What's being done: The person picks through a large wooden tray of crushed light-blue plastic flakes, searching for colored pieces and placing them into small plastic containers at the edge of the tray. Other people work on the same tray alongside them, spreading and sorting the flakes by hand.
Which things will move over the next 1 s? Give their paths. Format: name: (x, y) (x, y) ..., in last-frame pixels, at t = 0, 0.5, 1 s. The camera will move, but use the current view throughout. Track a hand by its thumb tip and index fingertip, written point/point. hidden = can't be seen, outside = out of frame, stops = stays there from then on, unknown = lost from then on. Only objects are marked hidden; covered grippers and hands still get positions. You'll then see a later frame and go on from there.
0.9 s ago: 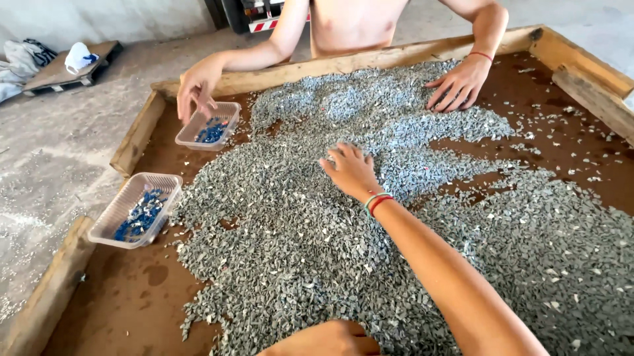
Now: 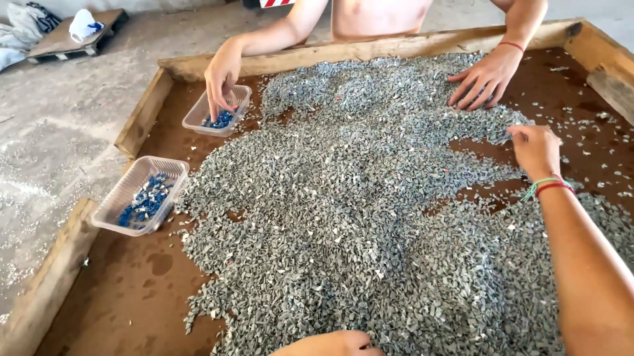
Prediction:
right hand: (516, 129)/(503, 131) (491, 126)/(509, 119) (424, 153)/(419, 148)

